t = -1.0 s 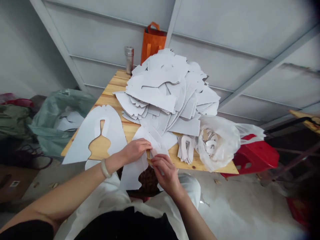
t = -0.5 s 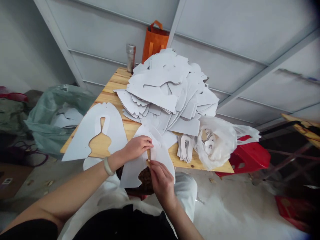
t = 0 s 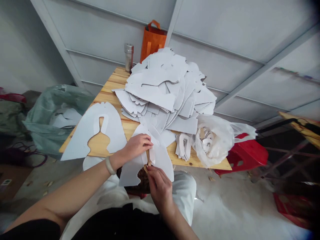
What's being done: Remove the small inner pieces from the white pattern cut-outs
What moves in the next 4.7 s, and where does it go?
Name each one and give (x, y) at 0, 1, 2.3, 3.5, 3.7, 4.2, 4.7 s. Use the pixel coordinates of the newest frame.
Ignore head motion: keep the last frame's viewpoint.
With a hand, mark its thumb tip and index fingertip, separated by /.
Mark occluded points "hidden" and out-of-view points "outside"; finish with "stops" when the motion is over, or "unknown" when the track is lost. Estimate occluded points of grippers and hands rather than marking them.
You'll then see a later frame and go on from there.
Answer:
brown backing paper strip: (148, 165) (151, 161) hidden (149, 162) (151, 165) (153, 174) hidden
left hand: (151, 145)/(153, 147) (151, 146)/(152, 147) (151, 146)/(153, 147) (153, 152)/(152, 147) (153, 155)/(152, 147) (155, 162)/(152, 148) (152, 150)/(153, 148)
right hand: (152, 173)/(145, 174) (158, 160)/(155, 160) (157, 160)/(154, 165) (156, 173)/(148, 174) (157, 176)/(151, 178) (159, 189)/(151, 194) (157, 182)/(155, 185)

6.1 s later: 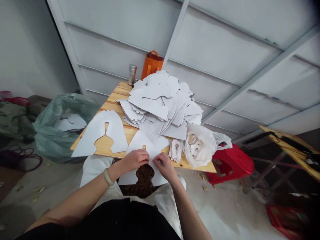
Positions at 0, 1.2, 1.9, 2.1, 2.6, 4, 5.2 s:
large white pattern cut-out: (145, 153) (146, 152) (143, 152) (143, 152) (148, 152) (139, 155) (113, 126)
left hand: (149, 162)/(149, 163) (144, 157)/(148, 163) (143, 158)/(148, 164) (144, 161)/(150, 164) (150, 154)/(150, 156) (129, 146)/(133, 145) (126, 121)/(125, 116)
right hand: (155, 160)/(155, 163) (151, 159)/(147, 162) (151, 166)/(145, 167) (154, 168)/(150, 169) (156, 162)/(151, 157) (159, 167)/(160, 162) unknown

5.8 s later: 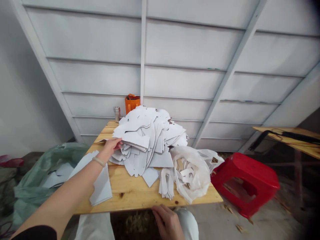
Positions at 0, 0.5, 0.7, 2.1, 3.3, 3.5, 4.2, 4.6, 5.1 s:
large white pattern cut-out: (133, 132) (117, 162) (132, 187) (133, 194) (130, 192) stops
small white U-shaped sticker piece: hidden hidden hidden (159, 178) (128, 203) (128, 204) (128, 209) stops
left hand: (125, 137)/(121, 140) (106, 151)/(108, 148) (115, 174)/(112, 176) (136, 187)/(140, 186) (125, 204)/(129, 201) (125, 205)/(129, 202) (129, 204)/(130, 203) (125, 204)/(127, 208) (124, 208)/(127, 209)
right hand: (156, 210)/(150, 214) (171, 187)/(171, 174) (155, 194)/(158, 178) (163, 182)/(159, 179) (127, 198)/(127, 207) (127, 197)/(128, 208) (131, 206)/(130, 212) (129, 207)/(129, 215) (129, 199)/(131, 209)

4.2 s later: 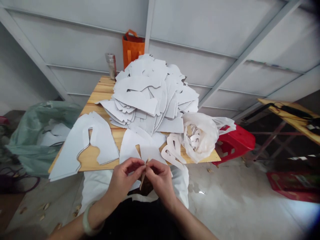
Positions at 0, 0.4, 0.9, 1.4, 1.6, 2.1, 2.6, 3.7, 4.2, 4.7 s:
small white U-shaped sticker piece: (144, 171) (142, 172) (143, 172) (143, 174) (143, 175) (143, 176) (137, 163) (140, 161) (138, 148) (139, 148)
brown backing paper strip: hidden (144, 169) (145, 173) (144, 172) (144, 172) (149, 169) (145, 156) hidden hidden hidden
left hand: (144, 167)/(144, 166) (141, 167)/(142, 170) (140, 171)/(142, 171) (144, 167)/(142, 173) (145, 170)/(142, 171) (140, 169)/(137, 171) (129, 161)/(125, 167) (137, 164)/(128, 165) (134, 153)/(131, 153) (134, 151)/(135, 148)
right hand: (147, 169)/(146, 174) (145, 169)/(145, 176) (146, 163)/(147, 171) (146, 172)/(148, 180) (144, 174)/(146, 183) (153, 167)/(153, 175) (144, 177)/(152, 165) (144, 167)/(149, 171) (146, 149)/(149, 146) (145, 148)/(144, 147)

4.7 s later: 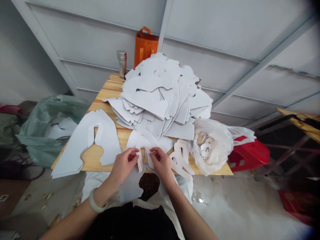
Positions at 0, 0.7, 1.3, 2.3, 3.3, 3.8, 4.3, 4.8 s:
brown backing paper strip: hidden hidden hidden hidden hidden hidden (142, 159) (144, 165)
left hand: (139, 155)/(140, 152) (138, 157)/(140, 151) (139, 157)/(140, 151) (141, 151)/(147, 150) (141, 151)/(147, 151) stops
right hand: (151, 153)/(150, 152) (151, 154)/(147, 152) (151, 155)/(147, 152) (149, 154)/(148, 151) (146, 155)/(146, 152) (152, 165)/(149, 163) (150, 162)/(144, 158) (153, 170)/(146, 170)

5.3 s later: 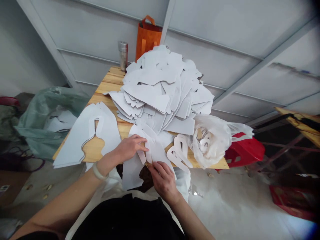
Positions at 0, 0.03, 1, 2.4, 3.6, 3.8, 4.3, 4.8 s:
brown backing paper strip: (147, 165) (147, 165) (151, 167) (146, 164) (146, 173) (146, 164) hidden hidden
left hand: (139, 146)/(148, 151) (139, 146)/(148, 152) (139, 149)/(150, 158) (132, 153)/(138, 146) (134, 153)/(141, 146) (134, 154)/(141, 145) (131, 155)/(140, 147) (131, 154)/(140, 148)
right hand: (154, 171)/(148, 167) (154, 171)/(148, 168) (156, 179)/(149, 179) (151, 156)/(143, 154) (149, 162)/(143, 159) (152, 157)/(144, 153) (151, 161)/(144, 161) (148, 159)/(141, 155)

